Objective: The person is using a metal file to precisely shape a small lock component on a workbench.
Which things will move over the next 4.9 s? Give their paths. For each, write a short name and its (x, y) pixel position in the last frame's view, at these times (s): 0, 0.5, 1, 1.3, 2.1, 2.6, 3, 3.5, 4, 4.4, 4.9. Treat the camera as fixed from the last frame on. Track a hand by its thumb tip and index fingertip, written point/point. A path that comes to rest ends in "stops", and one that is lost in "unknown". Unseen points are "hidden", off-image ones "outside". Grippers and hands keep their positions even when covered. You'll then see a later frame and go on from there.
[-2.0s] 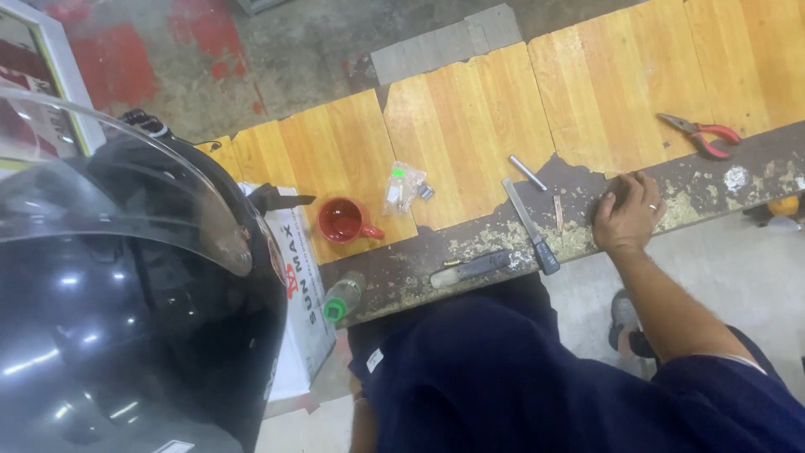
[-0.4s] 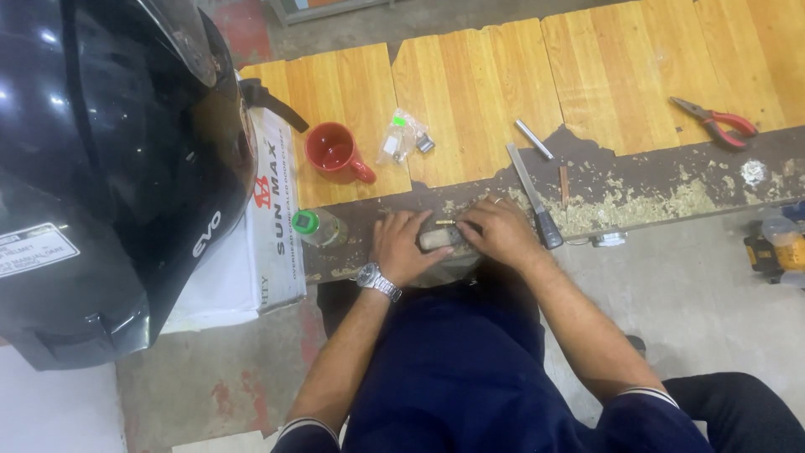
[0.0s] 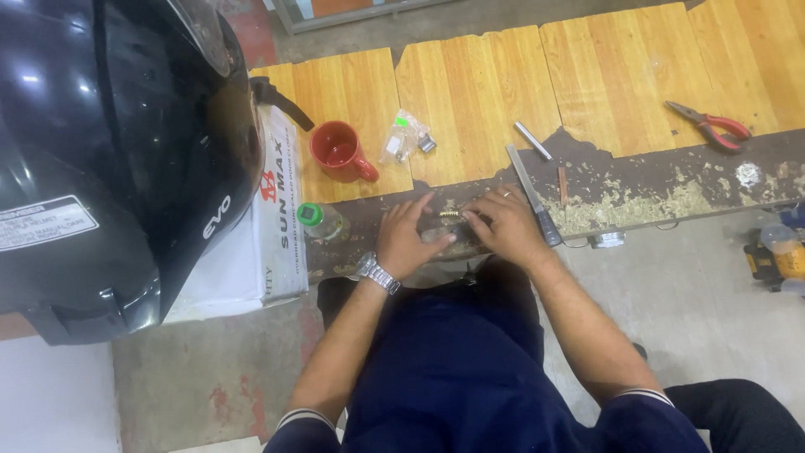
left hand: (453, 240)/(433, 195) (472, 233)/(467, 206) (465, 234)/(462, 201) (464, 234)/(464, 215) (465, 233)/(463, 220) (465, 237)/(459, 217) (464, 236)/(457, 225) (464, 236)/(458, 227) (464, 239)/(458, 221) (471, 237)/(466, 211) (463, 233)/(459, 202)

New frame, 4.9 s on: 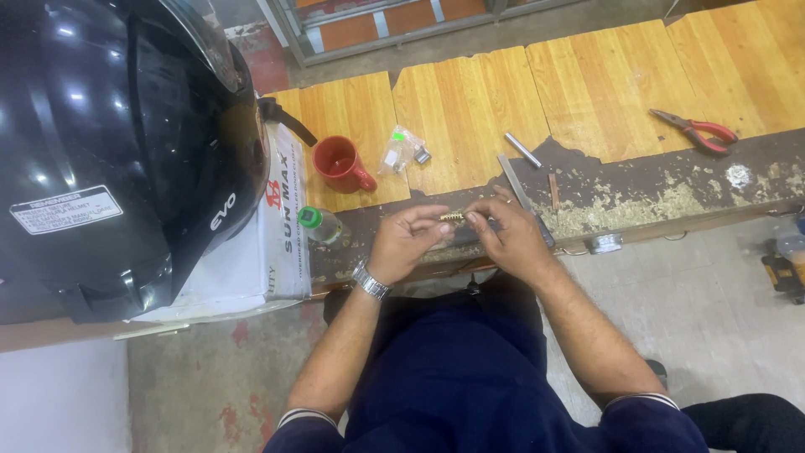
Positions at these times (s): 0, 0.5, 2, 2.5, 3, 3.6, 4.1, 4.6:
left hand: (452, 232)/(449, 204) (449, 228)/(448, 213) (446, 232)/(441, 218) (444, 231)/(443, 214) (448, 232)/(444, 220) (446, 235)/(443, 223) (445, 236)/(444, 227) (443, 237)/(440, 230)
right hand: (466, 216)/(465, 213) (462, 219)/(460, 215) (454, 224)/(449, 219) (459, 221)/(458, 217) (452, 230)/(457, 219) stops

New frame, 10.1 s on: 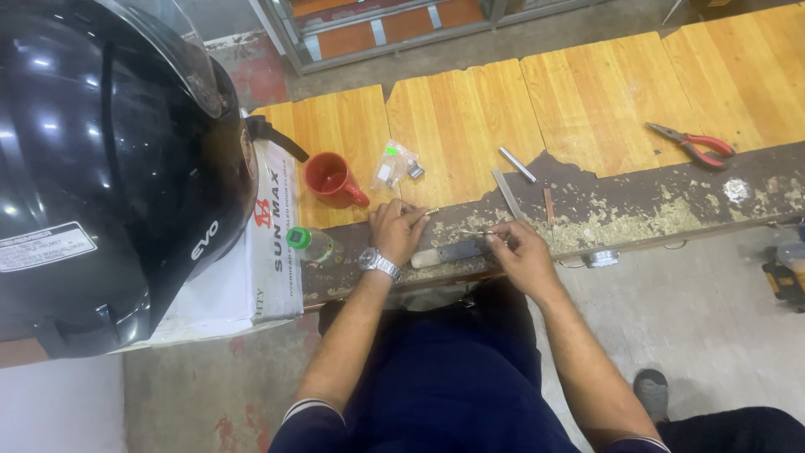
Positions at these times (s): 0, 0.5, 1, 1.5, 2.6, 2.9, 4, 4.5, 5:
small silver key: (487, 234) (480, 242) (461, 238) (423, 243) (412, 265) stops
metal file with black handle: (517, 211) (517, 211) (517, 211) (517, 211) (462, 265) (430, 271) (424, 269) (427, 271) (439, 274)
left hand: (427, 221)/(427, 214) (427, 219)/(425, 209) (428, 243)/(427, 229) (426, 254)/(426, 250) (405, 269)/(411, 266) (408, 269)/(411, 262) (413, 271)/(414, 270) stops
right hand: (491, 241)/(490, 234) (485, 247)/(483, 240) (472, 250)/(473, 244) (451, 272)/(445, 254) (476, 283)/(465, 277) (436, 282)/(428, 284) (427, 280)/(429, 260) (432, 282)/(424, 259) (443, 279)/(431, 257)

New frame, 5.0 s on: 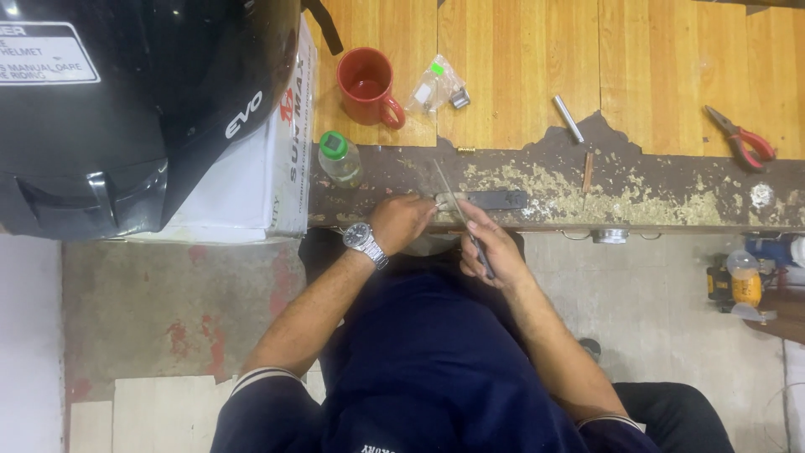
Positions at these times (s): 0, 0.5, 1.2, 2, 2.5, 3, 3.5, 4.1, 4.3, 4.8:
metal file with black handle: (464, 218) (463, 211) (446, 205) (446, 202) (456, 219) (445, 199) (455, 214) (448, 201) (471, 206) (492, 217)
left hand: (432, 211)/(433, 209) (432, 210)/(434, 209) (433, 210)/(430, 214) (436, 212)/(438, 207) (436, 212)/(436, 207) (435, 214)/(433, 211) (436, 213)/(437, 207) (435, 214)/(437, 211) (434, 208)/(436, 204) (446, 205)/(449, 199)
right hand: (470, 224)/(458, 198) (464, 223)/(458, 203) (451, 216)/(443, 188) (450, 218)/(444, 191) (456, 225)/(449, 198) (454, 218)/(446, 191) (456, 221)/(449, 193) (452, 209)/(445, 187) (470, 218)/(463, 190) (494, 233)/(491, 199)

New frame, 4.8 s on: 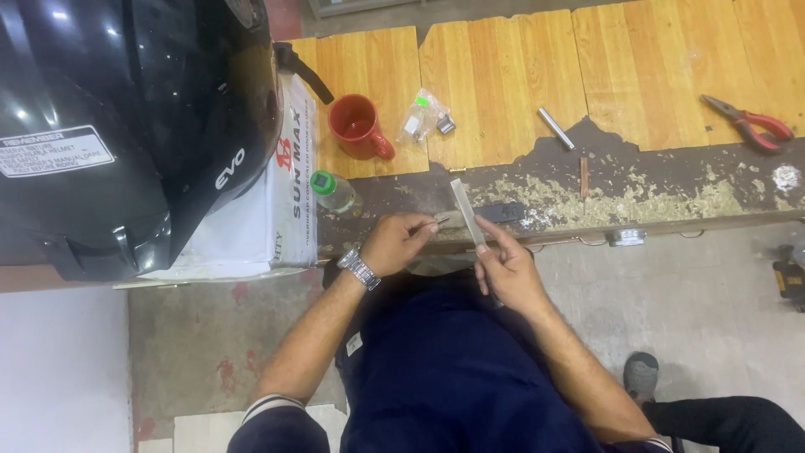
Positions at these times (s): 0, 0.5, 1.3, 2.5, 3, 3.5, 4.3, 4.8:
small silver key: (439, 223) (436, 224) (438, 223) (440, 217) (439, 213) (438, 214) (440, 200) (508, 187)
metal file with black handle: (477, 234) (468, 238) (491, 226) (563, 180) stops
left hand: (433, 227)/(438, 222) (432, 227)/(436, 223) (432, 228)/(436, 227) (436, 227)/(440, 225) (438, 222)/(440, 218) (438, 223)/(439, 219) (443, 206)/(439, 208) (459, 188)/(450, 161)
right hand: (482, 249)/(476, 217) (473, 251)/(466, 220) (494, 242)/(493, 210) (588, 318)/(545, 314) unknown

